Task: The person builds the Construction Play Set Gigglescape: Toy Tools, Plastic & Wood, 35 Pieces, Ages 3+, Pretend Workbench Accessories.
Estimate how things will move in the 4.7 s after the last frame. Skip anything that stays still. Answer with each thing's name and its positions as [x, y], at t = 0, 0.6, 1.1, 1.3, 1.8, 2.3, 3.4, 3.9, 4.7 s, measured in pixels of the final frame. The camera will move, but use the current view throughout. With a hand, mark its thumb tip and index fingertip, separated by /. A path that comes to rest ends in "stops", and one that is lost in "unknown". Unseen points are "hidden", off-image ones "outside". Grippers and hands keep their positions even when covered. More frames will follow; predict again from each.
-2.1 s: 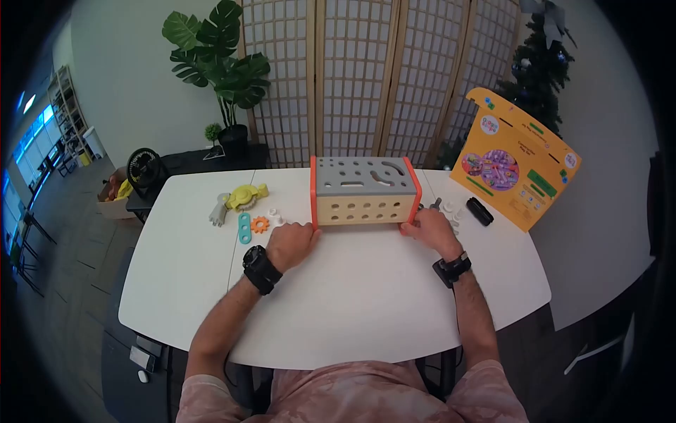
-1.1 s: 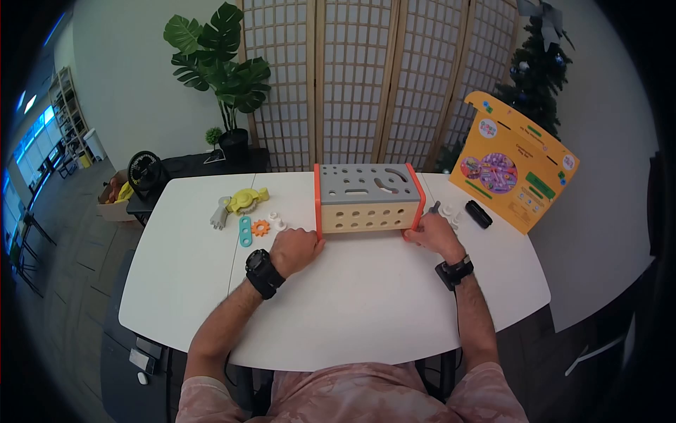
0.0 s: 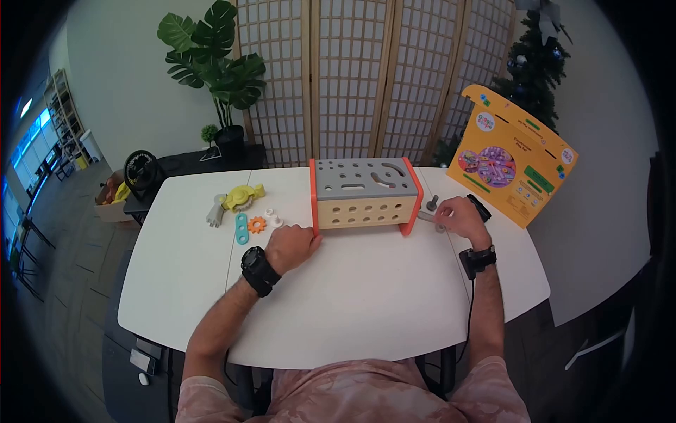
black oblong case: [481, 207] [485, 212] [522, 242] stops
gray toy wrench: [428, 217] [428, 217] [428, 217] [428, 217] [428, 217] [428, 217] [428, 217] [431, 218] [458, 212]
left hand: [318, 237]/[306, 240] [303, 240]/[294, 241] [272, 248]/[260, 248] [264, 244]/[253, 244] [271, 234]/[263, 228] [319, 233]/[304, 234] [332, 173]/[316, 198] [286, 168]/[266, 199] [261, 208]/[258, 204]
right hand: [437, 218]/[439, 215] [490, 217]/[492, 218] [525, 246]/[528, 251] [526, 239]/[530, 241] [446, 224]/[447, 222] [409, 229]/[415, 230] [423, 171]/[427, 186] [430, 214]/[431, 210] [457, 211]/[460, 202]

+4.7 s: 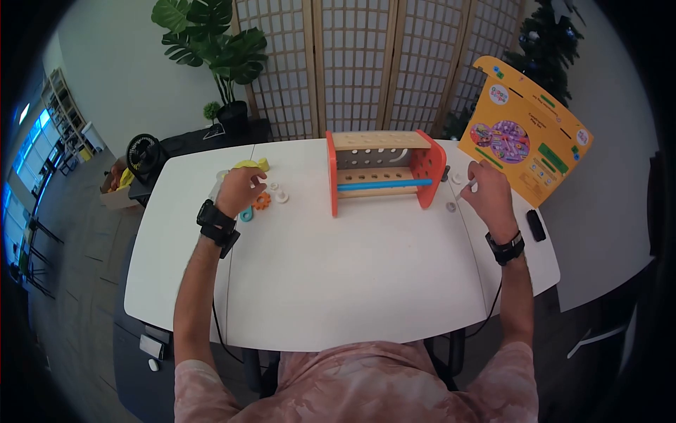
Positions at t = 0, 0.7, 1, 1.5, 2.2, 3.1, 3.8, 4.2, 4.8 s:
gray toy wrench: [472, 187] [444, 176] [384, 196] [380, 200] [356, 232] [365, 220] [363, 217] [362, 215] [351, 193]
white toy nut: [275, 188] [274, 175] [326, 189] [345, 200] [343, 203] [357, 200] [355, 196] [353, 196] [346, 174]
white toy bolt: [281, 197] [281, 197] hidden hidden hidden [290, 185] [320, 174] stops
left hand: [265, 183]/[261, 179] [279, 177]/[271, 168] [326, 199]/[327, 180] [330, 199]/[340, 181] [312, 169]/[309, 181] [297, 188]/[291, 182] [322, 180]/[320, 166] stops
right hand: [470, 186]/[473, 177] [468, 193]/[479, 192] [419, 206]/[423, 199] [411, 212]/[404, 200] [374, 246]/[360, 239] [377, 228]/[370, 226] [374, 225]/[369, 222] [372, 223]/[366, 219] [353, 199]/[352, 194]

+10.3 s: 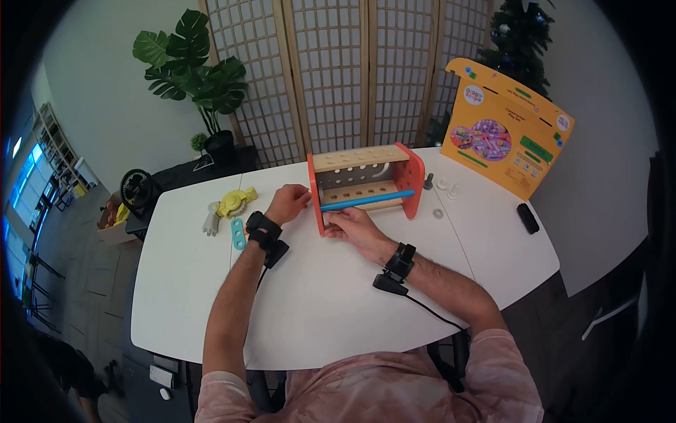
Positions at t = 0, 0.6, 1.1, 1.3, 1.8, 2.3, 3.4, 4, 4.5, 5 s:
wooden toy workbench with orange sides: [365, 184] [365, 184] [365, 184] [365, 184] [365, 184] [365, 184] [351, 194] [350, 195] [345, 195] [344, 196]
gray toy wrench: [325, 215] [327, 215] [337, 234] [349, 245] [352, 236] [354, 210] [347, 224] [348, 224] [344, 221] [355, 231]
gray toy nut: hidden hidden hidden hidden hidden hidden hidden [418, 194] [418, 175] [371, 201]
left hand: [310, 192]/[309, 190] [307, 193]/[309, 188] [296, 186]/[297, 180] [295, 189]/[288, 203] [349, 234]/[355, 239] [355, 213]/[347, 215] [345, 230]/[341, 226] [344, 228]/[340, 227] [342, 224]/[338, 223] [358, 230]/[360, 234]
right hand: [327, 213]/[322, 212] [328, 214]/[323, 213] [352, 241]/[342, 236] [367, 253]/[355, 250] [364, 263]/[347, 257] [403, 243]/[400, 242] [415, 201]/[411, 198] [419, 193]/[422, 191] [422, 179]/[423, 173] [382, 210]/[379, 198]

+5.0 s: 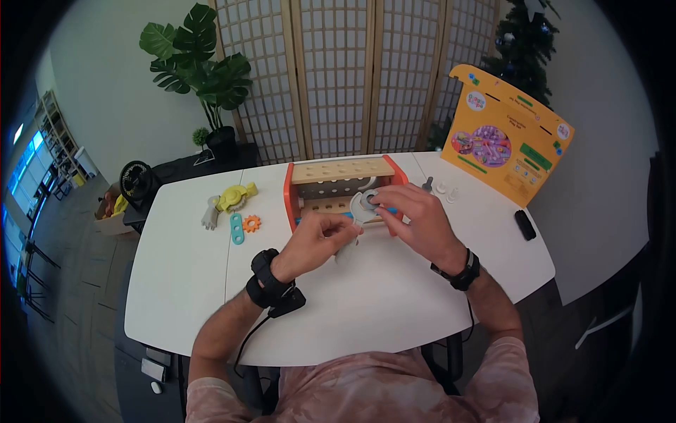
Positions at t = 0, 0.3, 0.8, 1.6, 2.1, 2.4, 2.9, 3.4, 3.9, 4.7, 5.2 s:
gray toy nut: [371, 200] [367, 203] [365, 202] [367, 203] [367, 200] [370, 198] [365, 200] [365, 203] [362, 199] [354, 191] [352, 191]
left hand: [357, 228]/[358, 233] [358, 231]/[359, 238] [360, 231]/[361, 238] [362, 234]/[365, 236] [361, 232]/[365, 234] [363, 234]/[366, 237] [366, 239]/[369, 239] [366, 237]/[369, 237] [362, 231]/[362, 226] [355, 218]/[354, 207] [353, 218]/[352, 206]
right hand: [382, 209]/[379, 197] [378, 212]/[373, 199] [375, 213]/[371, 198] [370, 214]/[370, 188] [369, 211]/[369, 185] [369, 208]/[371, 183] [363, 209]/[373, 189] [359, 215]/[372, 192] [387, 186]/[396, 171] [435, 167]/[434, 162] [429, 181]/[419, 177]

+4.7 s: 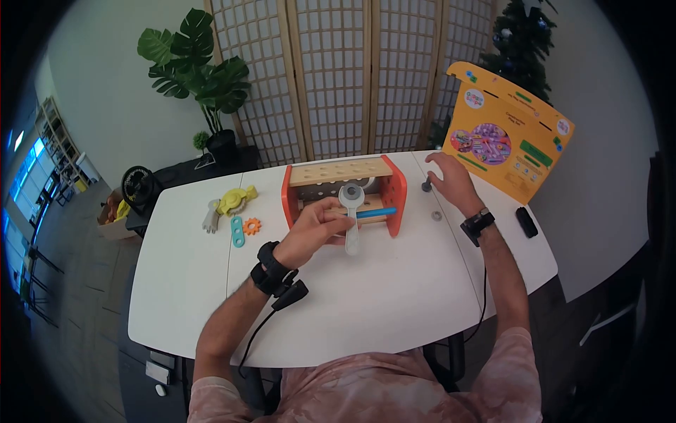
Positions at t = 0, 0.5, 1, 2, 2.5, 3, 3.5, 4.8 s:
gray toy wrench: [352, 219] [350, 219] [351, 219] [363, 208] [366, 201] [366, 201] [365, 199] [363, 192]
gray toy nut: [352, 192] [350, 192] [351, 193] [360, 185] [361, 182] [358, 183] [358, 183] hidden
dark gray toy bolt: [427, 184] [420, 181] [410, 155] [364, 139] [354, 146] [349, 153] stops
left hand: [353, 219]/[352, 208] [351, 219]/[350, 207] [351, 220]/[351, 206] [362, 203]/[361, 193] [364, 195]/[365, 190] [363, 195]/[365, 192] [361, 194]/[363, 189] [356, 180]/[358, 171]
right hand: [434, 166]/[433, 161] [429, 180]/[419, 177] [413, 154]/[408, 146] [366, 137]/[363, 126] [353, 143]/[353, 131] [352, 153]/[355, 140] [353, 155]/[357, 143] [352, 149]/[350, 149]

